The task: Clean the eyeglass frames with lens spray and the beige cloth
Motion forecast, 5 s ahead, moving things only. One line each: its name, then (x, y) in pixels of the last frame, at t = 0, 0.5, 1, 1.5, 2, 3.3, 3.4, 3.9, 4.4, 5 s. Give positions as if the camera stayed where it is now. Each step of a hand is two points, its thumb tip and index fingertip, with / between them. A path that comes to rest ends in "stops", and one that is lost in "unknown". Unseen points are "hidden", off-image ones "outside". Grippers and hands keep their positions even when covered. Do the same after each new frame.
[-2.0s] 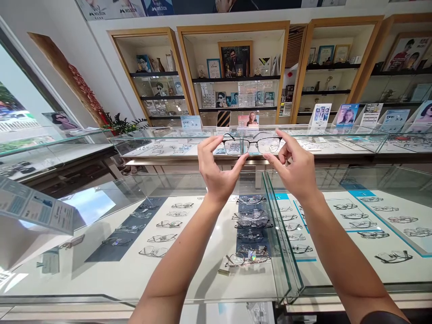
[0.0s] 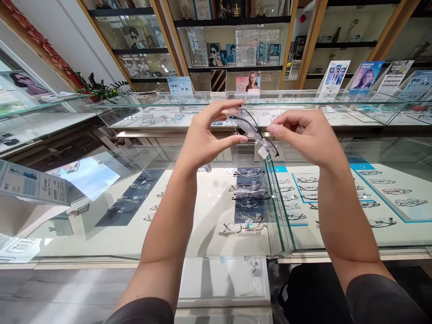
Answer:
black half-rim eyeglasses: (251, 131) (256, 136) (258, 116) (256, 123) (257, 129) (263, 201) (260, 205) (251, 210) stops
thin dark-framed eyeglasses: (250, 194) (250, 194) (250, 194) (250, 194) (250, 194) hidden hidden hidden (254, 193) (257, 170)
left hand: (249, 138)/(237, 106) (253, 141)/(242, 109) (268, 131)/(259, 139) (259, 129)/(256, 132) (251, 135)/(253, 138) (253, 203)/(252, 201) (250, 207)/(250, 205) (247, 210)/(248, 207) (250, 195)/(250, 196) (257, 168)/(253, 169)
right hand: (269, 127)/(271, 134) (256, 140)/(262, 146) (263, 124)/(264, 131) (256, 133)/(257, 139) (253, 142)/(250, 144) (302, 106)/(302, 139) (312, 100)/(307, 140) (277, 159)/(287, 169) (276, 162)/(286, 176) (262, 173)/(262, 175)

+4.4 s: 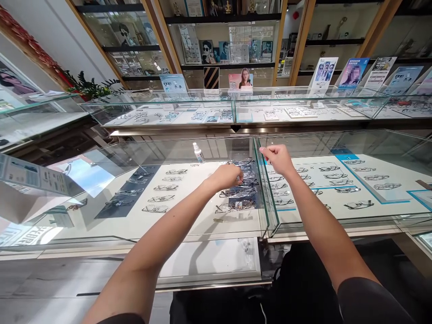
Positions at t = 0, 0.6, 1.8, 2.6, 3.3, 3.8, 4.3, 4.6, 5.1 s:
thin dark-framed eyeglasses: (242, 178) (241, 154) (239, 157) (239, 160) (237, 159) (235, 160) (243, 151) (250, 154) (259, 150)
left hand: (240, 182)/(240, 183) (243, 154)/(241, 157) (234, 150)/(234, 153) (234, 151)/(232, 154) (229, 147)/(229, 149) (228, 147)/(228, 148) (244, 158)/(245, 158) (220, 145)/(217, 138) (206, 155)/(185, 146)
right hand: (260, 148)/(269, 162) (247, 158)/(248, 161) (249, 155)/(253, 160) (271, 141)/(270, 140) (251, 159)/(249, 150) (248, 160)/(247, 155) (241, 165)/(244, 168) (248, 158)/(249, 166) (260, 150)/(256, 155)

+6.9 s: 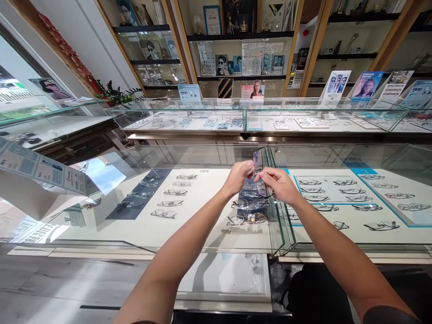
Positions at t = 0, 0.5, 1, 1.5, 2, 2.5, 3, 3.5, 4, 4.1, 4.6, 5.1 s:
thin dark-framed eyeglasses: (259, 173) (271, 165) (274, 163) (282, 168) (283, 167) (275, 161) (282, 154) (275, 161) (271, 162) (265, 167) (263, 166) (260, 166)
small white spray bottle: (248, 171) (253, 174) (217, 153) (215, 160) stops
beige cleaning cloth: hidden (277, 185) (285, 182) (290, 182) (290, 182) (271, 176) (270, 170) (256, 163) (244, 163) (248, 160) (260, 158) (259, 165)
left hand: (252, 161)/(251, 176) (264, 170)/(253, 181) (222, 157)/(221, 156) (219, 163)/(217, 161) (223, 154)/(208, 142) (275, 184)/(262, 164) (269, 178)/(266, 169) (247, 154)/(251, 155) (238, 145)/(238, 151) (242, 145)/(239, 152) (253, 153)/(254, 164) (262, 160)/(260, 166)
right hand: (260, 173)/(257, 184) (270, 162)/(264, 173) (276, 160)/(272, 170) (280, 161)/(278, 170) (283, 159)/(280, 167) (278, 159)/(272, 166) (283, 157)/(278, 165) (277, 160)/(271, 168) (272, 164)/(265, 172) (266, 167)/(259, 177) (264, 166)/(258, 175) (262, 171)/(261, 183)

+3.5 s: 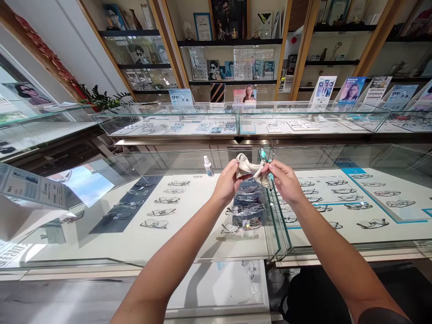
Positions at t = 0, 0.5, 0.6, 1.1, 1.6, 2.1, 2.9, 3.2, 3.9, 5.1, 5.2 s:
thin dark-framed eyeglasses: (267, 167) (264, 167) (258, 173) (256, 171) (253, 171) (253, 171) (251, 173) (251, 174) (252, 173) (253, 174) (254, 176)
beige cleaning cloth: (249, 168) (237, 169) (241, 166) (253, 164) (252, 170) (253, 167) (256, 167) (255, 168) (256, 165) (252, 168) (251, 172)
left hand: (240, 160)/(244, 160) (230, 151)/(231, 157) (234, 151)/(232, 158) (246, 159)/(247, 169) (254, 166)/(253, 172) (250, 163)/(250, 167) (257, 172)/(256, 172) (256, 170)/(250, 174) (252, 172)/(249, 163) (256, 172)/(252, 172) (251, 167)/(251, 173)
right hand: (269, 165)/(264, 173) (265, 169)/(259, 178) (259, 173)/(252, 183) (257, 171)/(252, 180) (255, 177)/(255, 189) (253, 176)/(248, 184) (252, 178)/(245, 185) (250, 179)/(246, 187) (255, 179)/(251, 187) (254, 179)/(252, 191) (251, 182)/(251, 195)

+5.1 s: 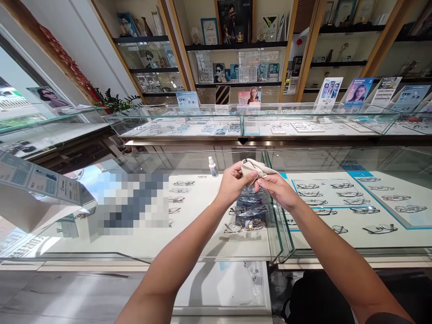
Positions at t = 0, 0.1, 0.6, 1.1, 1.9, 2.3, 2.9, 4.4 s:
thin dark-framed eyeglasses: (256, 175) (257, 177) (262, 169) (265, 166) (265, 167) (265, 166) (264, 167) (244, 159)
beige cleaning cloth: (256, 168) (254, 172) (250, 169) (261, 183) (266, 183) (263, 185) (262, 185) hidden
left hand: (259, 172)/(255, 172) (254, 168)/(254, 173) (243, 159)/(255, 166) (262, 174)/(255, 190) (273, 192)/(270, 184) (267, 176)/(267, 180) (266, 176)/(266, 180) (247, 172)/(229, 148)
right hand: (257, 179)/(255, 191) (255, 183)/(254, 195) (272, 172)/(266, 180) (266, 169)/(256, 171) (268, 168)/(260, 170) (264, 171)/(254, 172) (262, 171)/(254, 171) (254, 159)/(262, 171)

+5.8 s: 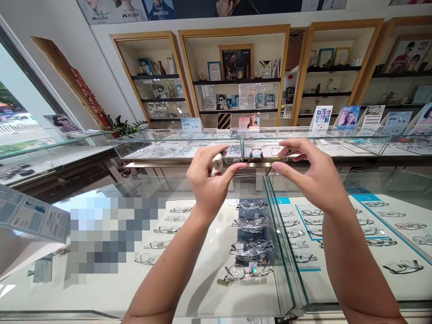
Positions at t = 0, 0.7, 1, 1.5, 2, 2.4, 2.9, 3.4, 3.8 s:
thin dark-framed eyeglasses: (255, 154) (253, 150) (251, 149) (251, 148) (246, 149) (248, 149) (248, 149) (250, 151) (249, 154)
left hand: (246, 162)/(230, 149) (243, 160)/(228, 143) (239, 157)/(224, 140) (239, 156)/(222, 145) (239, 156)/(218, 147) (241, 157)/(220, 148) (239, 156)/(219, 148) (242, 159)/(219, 147) (245, 164)/(220, 148)
right hand: (274, 162)/(278, 147) (272, 159)/(278, 144) (272, 159)/(275, 144) (269, 157)/(273, 141) (266, 157)/(270, 142) (266, 158)/(272, 143) (278, 153)/(276, 142) (282, 151)/(282, 144) (286, 151)/(287, 144)

